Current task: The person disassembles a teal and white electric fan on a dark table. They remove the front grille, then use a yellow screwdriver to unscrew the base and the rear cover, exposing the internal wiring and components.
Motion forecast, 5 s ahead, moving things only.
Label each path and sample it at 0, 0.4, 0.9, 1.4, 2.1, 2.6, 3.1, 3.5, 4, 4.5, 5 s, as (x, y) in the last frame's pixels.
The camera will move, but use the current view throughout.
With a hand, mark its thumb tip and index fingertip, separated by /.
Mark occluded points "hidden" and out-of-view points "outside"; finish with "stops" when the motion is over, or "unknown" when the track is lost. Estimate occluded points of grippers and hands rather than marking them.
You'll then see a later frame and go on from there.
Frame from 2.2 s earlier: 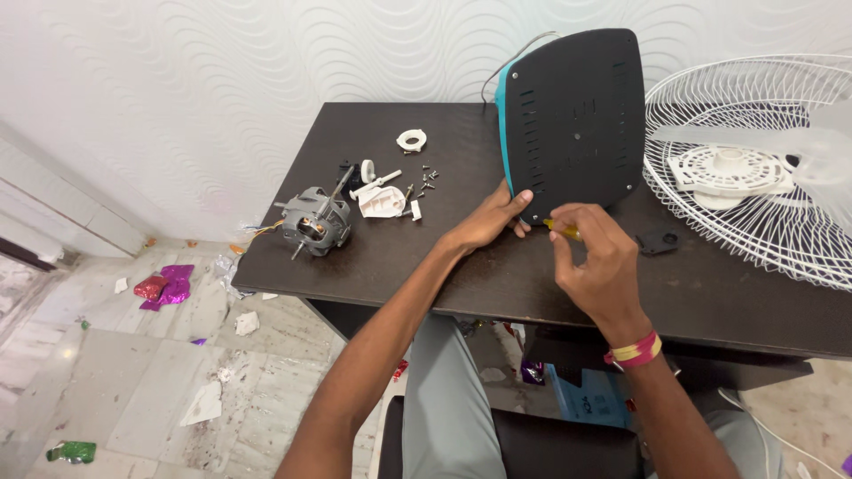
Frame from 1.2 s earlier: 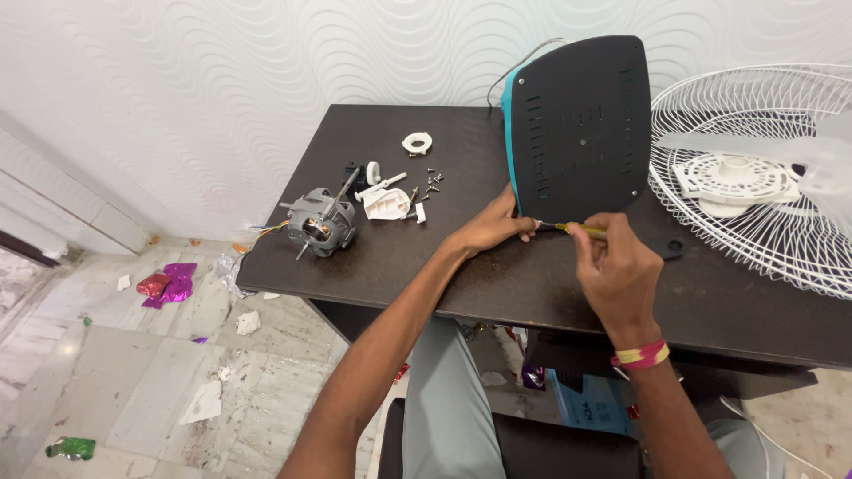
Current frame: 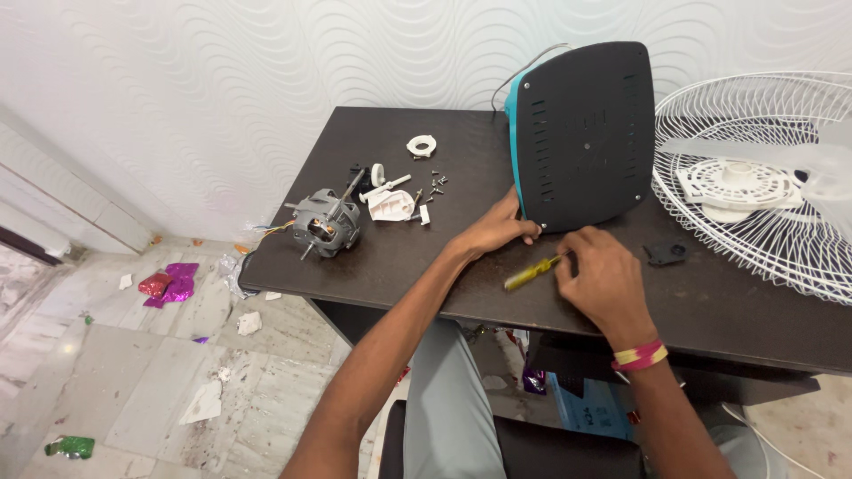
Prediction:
yellow screwdriver: (546, 266) (545, 245) (545, 245) (545, 245) (545, 245) (545, 245) (545, 245) (545, 245) (545, 245) (542, 250) (589, 214)
small silver screw: (543, 226) (543, 223) hidden hidden hidden (549, 225) (551, 216) (553, 208) (513, 207) (477, 206) (446, 205)
left hand: (537, 228)/(534, 170) (534, 190)/(532, 179) (532, 183)/(534, 181) (533, 184)/(539, 184) (532, 184)/(537, 183) (531, 184)/(537, 182) (523, 179)/(525, 179) (548, 207)/(549, 197) (479, 179)/(474, 175) (448, 200)/(438, 197) (513, 204)/(504, 169)
right hand: (565, 257)/(567, 250) (556, 224)/(571, 225) (543, 222)/(552, 222) (545, 229)/(546, 224) (545, 231)/(548, 221) (542, 229)/(550, 216) (554, 221)/(560, 214) (555, 211)/(560, 202) (546, 225)/(546, 216) (535, 255)/(530, 241) (577, 215)/(579, 201)

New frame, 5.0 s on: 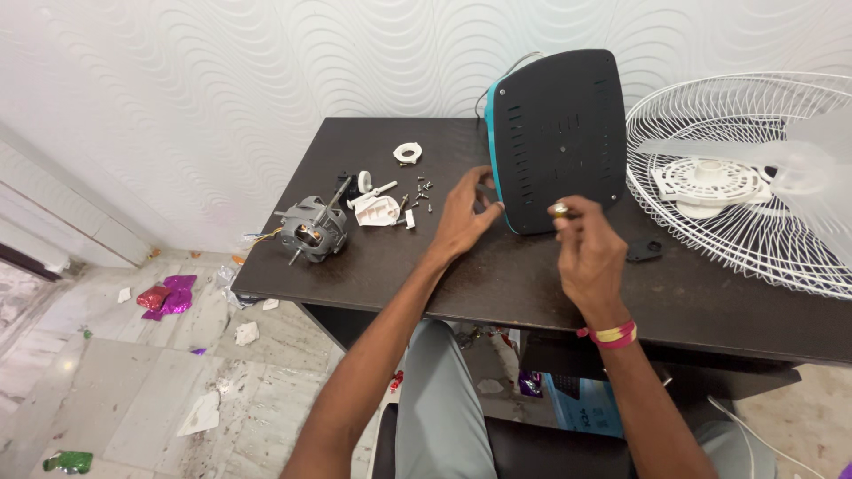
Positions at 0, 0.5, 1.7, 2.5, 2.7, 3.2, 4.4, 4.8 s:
teal fan base with black bottom plate: (558, 142) (548, 137) (530, 146) (533, 146) stops
yellow screwdriver: (560, 210) (605, 210) (611, 239) (612, 238) (612, 239) (614, 240) (607, 236) (600, 229)
small silver screw: (614, 197) (614, 197) (572, 214) (577, 217) (577, 217) (579, 218) (578, 215) (578, 210)
left hand: (499, 206)/(490, 172) (478, 174)/(479, 172) (512, 211)/(491, 193) (513, 217)/(503, 188) (513, 217)/(503, 190) (516, 218)/(504, 194) stops
right hand: (559, 214)/(560, 201) (597, 206)/(608, 195) (609, 234)/(624, 234) (611, 235)/(620, 234) (608, 235)/(618, 235) (609, 233)/(619, 233) (598, 229)/(614, 241) (605, 243)/(606, 243)

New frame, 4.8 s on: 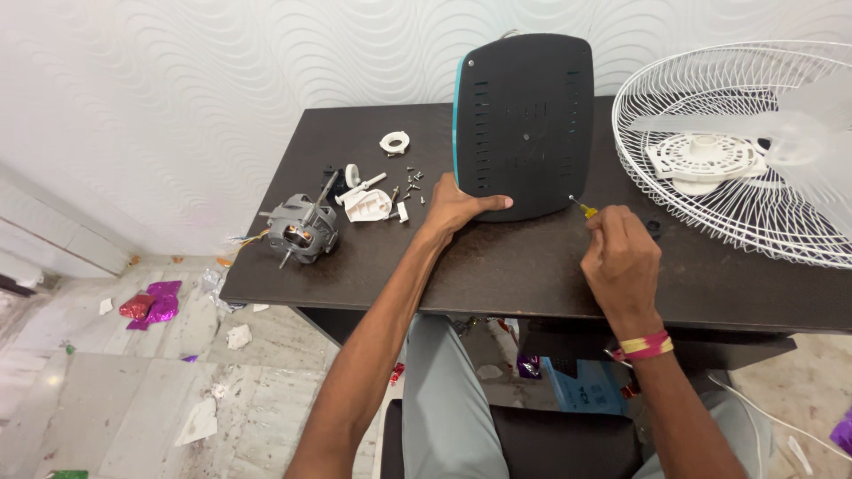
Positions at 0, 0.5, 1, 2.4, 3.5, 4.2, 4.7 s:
yellow screwdriver: (591, 213) (595, 215) (598, 214) (593, 214) (603, 218) (603, 225) (608, 200)
right hand: (595, 225)/(596, 226) (598, 214)/(611, 221) (587, 220)/(607, 207) (606, 226)/(596, 222) (608, 217)/(618, 213) (598, 225)/(603, 215) (580, 204)/(597, 202)

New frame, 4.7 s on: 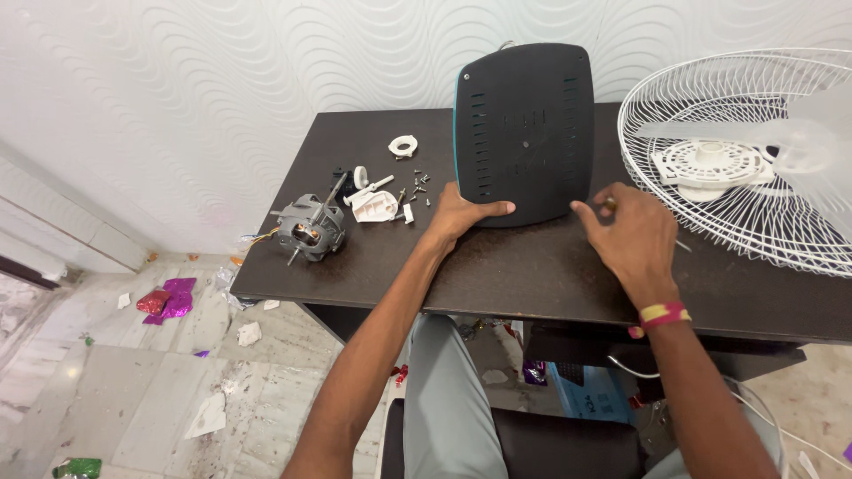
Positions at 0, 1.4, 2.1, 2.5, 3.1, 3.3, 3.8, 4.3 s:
yellow screwdriver: (612, 204) (591, 213) (597, 228) (594, 229) (584, 232) (583, 232) (601, 223) (596, 227)
small silver screw: (574, 204) hidden (546, 214) (543, 223) hidden hidden hidden hidden
left hand: (510, 214)/(498, 191) (515, 211)/(500, 188) (535, 215)/(536, 201) (537, 225)/(541, 217) (425, 198)/(418, 202) (421, 214)/(413, 211) (429, 200)/(423, 195) (487, 176)/(474, 162)
right hand: (584, 207)/(602, 205) (579, 205)/(584, 201) (552, 219)/(554, 206) (548, 223)/(550, 212) (555, 226)/(559, 220) (556, 227)/(559, 220) (579, 209)/(587, 198) (572, 221)/(583, 218)

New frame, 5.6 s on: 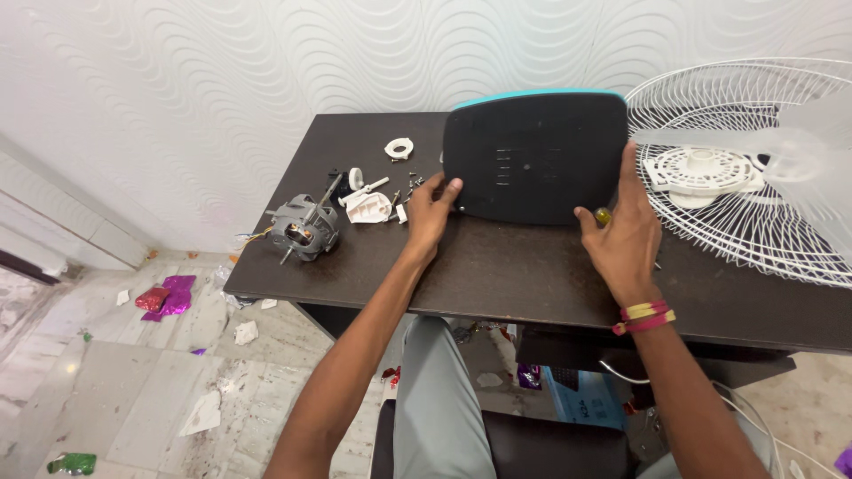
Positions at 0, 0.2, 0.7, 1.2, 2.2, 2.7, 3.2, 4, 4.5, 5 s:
teal fan base with black bottom plate: (535, 157) (551, 158) (559, 162) (546, 149) (544, 134) stops
yellow screwdriver: (602, 216) (616, 206) (609, 231) (584, 231) (543, 230) (538, 231) (525, 225) (530, 227) (520, 224) (523, 225)
small silver screw: (462, 209) (462, 209) (462, 209) (462, 209) (462, 209) (484, 216) stops
left hand: (459, 182)/(454, 174) (474, 190)/(470, 186) (483, 199)/(470, 175) (489, 195)/(470, 190) (493, 206)/(480, 172) stops
right hand: (580, 211)/(638, 145) (596, 208)/(640, 154) (598, 225)/(597, 215) (613, 218)/(628, 225) (538, 230)/(542, 220) (532, 233)/(533, 222) (529, 224)/(533, 228) (525, 233)/(533, 219) (526, 231)/(525, 227) (530, 223)/(536, 220)

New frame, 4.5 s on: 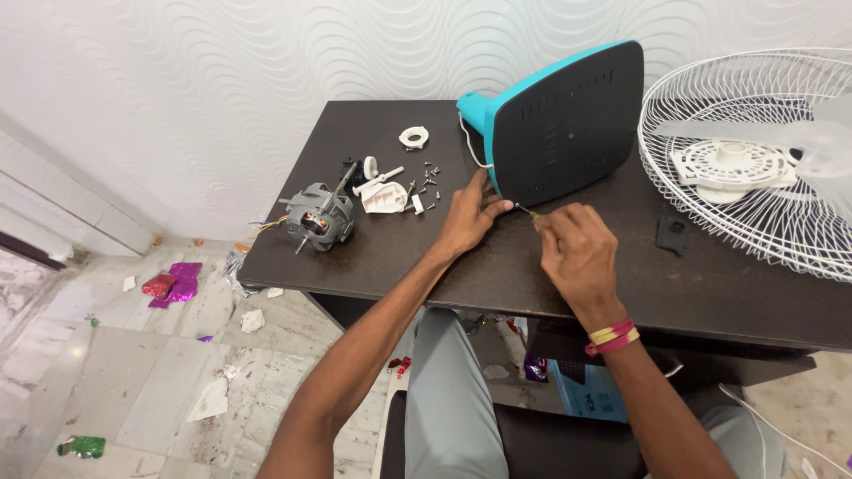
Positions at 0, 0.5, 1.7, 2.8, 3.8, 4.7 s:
yellow screwdriver: (538, 218) (540, 220) (547, 226) stops
right hand: (544, 226)/(543, 222) (548, 218)/(554, 215) (545, 229)/(548, 221) (544, 224)/(556, 221) (556, 218)/(561, 216) (553, 236)/(544, 228)

